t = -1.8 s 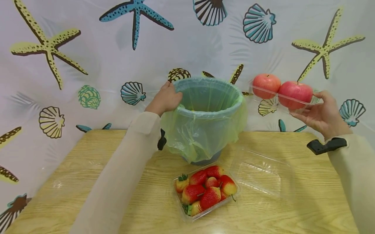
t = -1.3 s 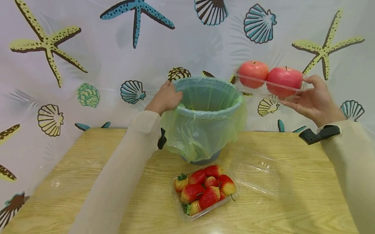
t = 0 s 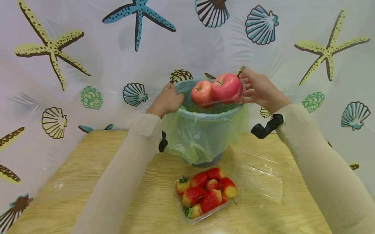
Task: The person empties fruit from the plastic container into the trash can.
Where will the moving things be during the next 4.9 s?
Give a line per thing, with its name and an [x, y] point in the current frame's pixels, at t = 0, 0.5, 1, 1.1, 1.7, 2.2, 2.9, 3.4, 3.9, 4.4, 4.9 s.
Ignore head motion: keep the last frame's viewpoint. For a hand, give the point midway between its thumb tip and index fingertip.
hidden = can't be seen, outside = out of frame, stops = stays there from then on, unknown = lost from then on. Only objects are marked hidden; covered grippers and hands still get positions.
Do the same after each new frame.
clear plastic apple tray: [218, 98] [215, 101] [212, 95] [210, 94] [215, 94] [230, 89] [273, 90] [280, 114] [270, 142] [263, 150] [261, 148]
orange-red apple: [203, 94] [201, 103] [192, 105] hidden hidden hidden hidden hidden hidden hidden hidden
pink-red apple: [226, 88] [219, 97] [209, 105] [193, 108] stops
right hand: [223, 82] [214, 85] [210, 86] [211, 85] [223, 80] [238, 85] [275, 93] [280, 112] [270, 131] [264, 141] [268, 142]

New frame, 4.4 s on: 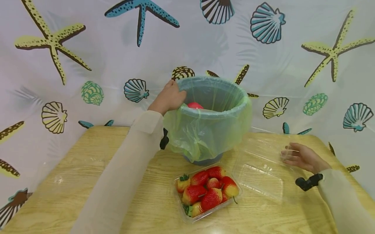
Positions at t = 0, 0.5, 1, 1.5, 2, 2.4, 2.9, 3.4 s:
right hand: [265, 141] [270, 142] [270, 133] [253, 139] [239, 154] [232, 168] [227, 176] [221, 168]

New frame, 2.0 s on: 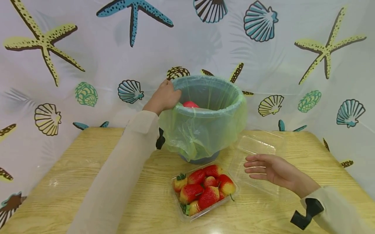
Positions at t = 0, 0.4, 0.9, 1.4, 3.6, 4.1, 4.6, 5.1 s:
clear plastic strawberry tray: [204, 191] [204, 191] [204, 191] [205, 192] [251, 168] [269, 139] [275, 111] [266, 89]
bunch of red and yellow strawberries: [204, 188] [204, 188] [204, 188] [204, 189] [250, 163] [267, 133] [274, 105] [265, 82]
right hand: [234, 153] [228, 167] [223, 175] [217, 167] [254, 152] [271, 133] [272, 112] [265, 92]

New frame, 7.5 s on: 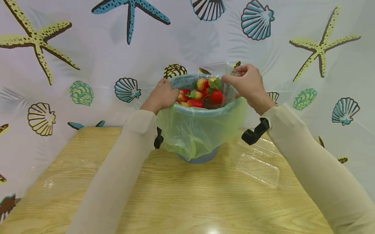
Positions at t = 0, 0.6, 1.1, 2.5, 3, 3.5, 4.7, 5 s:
clear plastic strawberry tray: [212, 88] [216, 86] [217, 78] [268, 94] [275, 120] [272, 144] [220, 188] [213, 195]
bunch of red and yellow strawberries: [202, 93] [194, 94] [193, 101] stops
right hand: [215, 79] [216, 76] [219, 72] [266, 91] [277, 112] [264, 130] [229, 170] [223, 175]

